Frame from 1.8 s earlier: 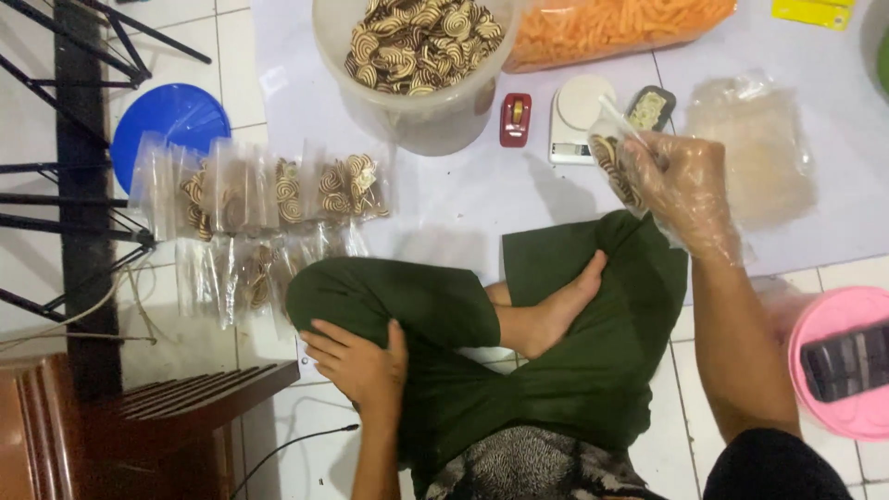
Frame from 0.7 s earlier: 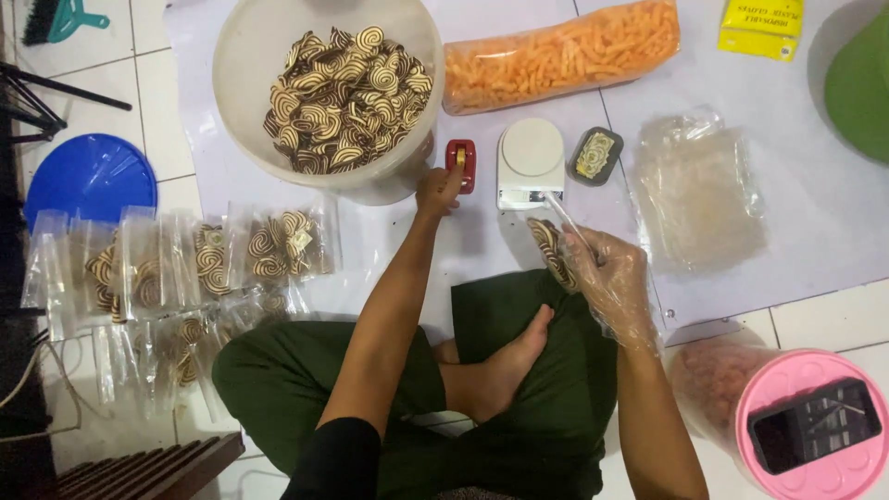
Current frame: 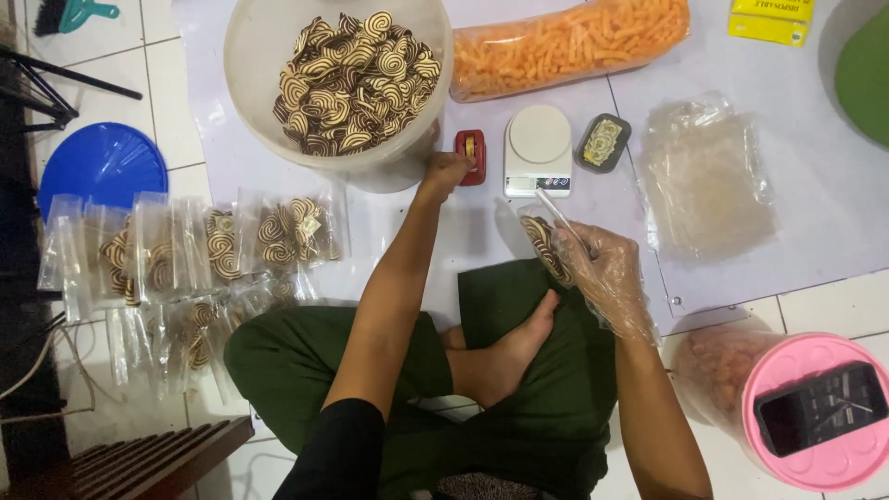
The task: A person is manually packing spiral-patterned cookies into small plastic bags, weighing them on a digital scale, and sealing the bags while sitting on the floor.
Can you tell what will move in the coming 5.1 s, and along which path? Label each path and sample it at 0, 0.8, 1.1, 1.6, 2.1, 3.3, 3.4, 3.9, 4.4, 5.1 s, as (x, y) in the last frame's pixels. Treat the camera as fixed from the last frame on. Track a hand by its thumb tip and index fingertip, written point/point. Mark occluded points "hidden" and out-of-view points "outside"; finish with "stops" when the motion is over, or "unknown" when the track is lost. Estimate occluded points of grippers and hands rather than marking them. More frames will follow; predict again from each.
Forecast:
filled clear bag of spiral cookies: (545, 242) (543, 245) (538, 248) (535, 248) (539, 250) (538, 240) (538, 241) (535, 293) (518, 385) outside
red tape dispenser: (471, 156) (471, 150) (477, 155) (478, 159) (479, 162) (459, 136) stops
left hand: (473, 162)/(466, 165) (461, 163)/(464, 173) (460, 169)/(463, 179) (461, 173)/(463, 182) (460, 176)/(459, 187) (468, 160)/(447, 145) (466, 157)/(440, 141) (483, 260)/(439, 235) (467, 410)/(399, 398) outside/(494, 490)
right hand: (561, 237)/(556, 230) (562, 240)/(558, 229) (558, 243)/(554, 233) (555, 244)/(549, 234) (558, 243)/(554, 233) (556, 241)/(555, 236) (555, 238)/(556, 235) (552, 288)/(553, 277) (555, 384)/(542, 367) (518, 475)/(487, 459)

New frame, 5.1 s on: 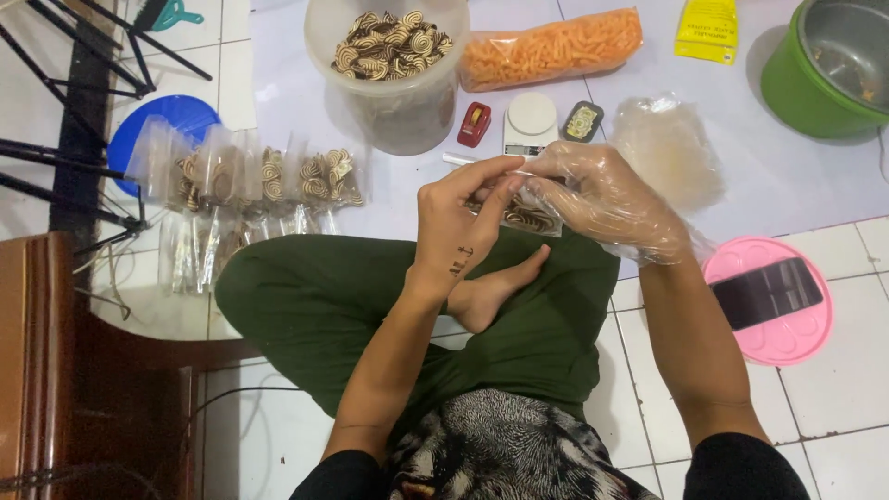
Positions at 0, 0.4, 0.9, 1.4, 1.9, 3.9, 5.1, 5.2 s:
filled clear bag of spiral cookies: (517, 206) (533, 212) (535, 214) (524, 226) (503, 262) (281, 176) (301, 172) (301, 172)
empty clear plastic bag: hidden hidden hidden hidden hidden hidden (691, 148) (687, 123)
left hand: (516, 178)/(522, 161) (530, 181)/(521, 168) (530, 185)/(532, 173) (516, 202)/(508, 194) (483, 230)/(480, 225) (282, 169)/(282, 178) (430, 153)/(429, 129) (447, 156)/(437, 122)
right hand: (535, 186)/(515, 178) (543, 199)/(523, 184) (542, 202)/(531, 195) (534, 212)/(529, 204) (516, 232)/(509, 224) (678, 124)/(670, 120) (708, 147)/(704, 145) (694, 115)/(685, 115)

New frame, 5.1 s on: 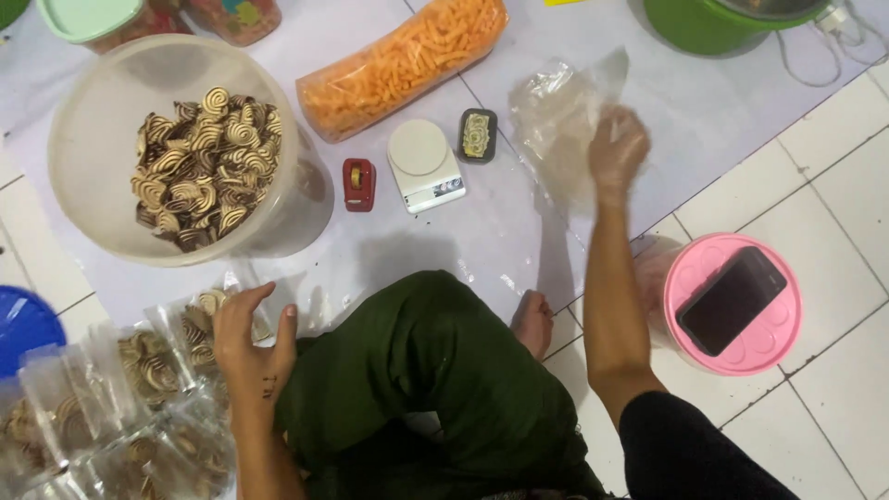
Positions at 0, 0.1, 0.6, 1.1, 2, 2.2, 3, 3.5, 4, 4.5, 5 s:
empty clear plastic bag: (586, 125) (580, 134) (386, 393) (348, 392) (325, 383) (316, 376) (289, 384) (291, 404) (275, 408) (138, 434) (120, 421)
left hand: (292, 312)/(272, 287) (314, 320)/(277, 285) (279, 353)/(276, 333) (254, 384)/(224, 364) (356, 384)/(334, 367) (323, 392)/(323, 384) (261, 400)/(247, 398) (295, 423)/(266, 426) (274, 407)/(260, 412) (154, 482)/(112, 441) (146, 443)/(73, 413)
right hand: (604, 120)/(599, 118) (585, 125)/(574, 123) (430, 305)/(353, 294) (371, 349)/(384, 352) (319, 350)/(376, 371) (318, 353)/(371, 374) (323, 368)/(299, 328) (273, 358)/(283, 353) (253, 396)/(226, 395) (196, 199)/(162, 192) (176, 188)/(191, 191)

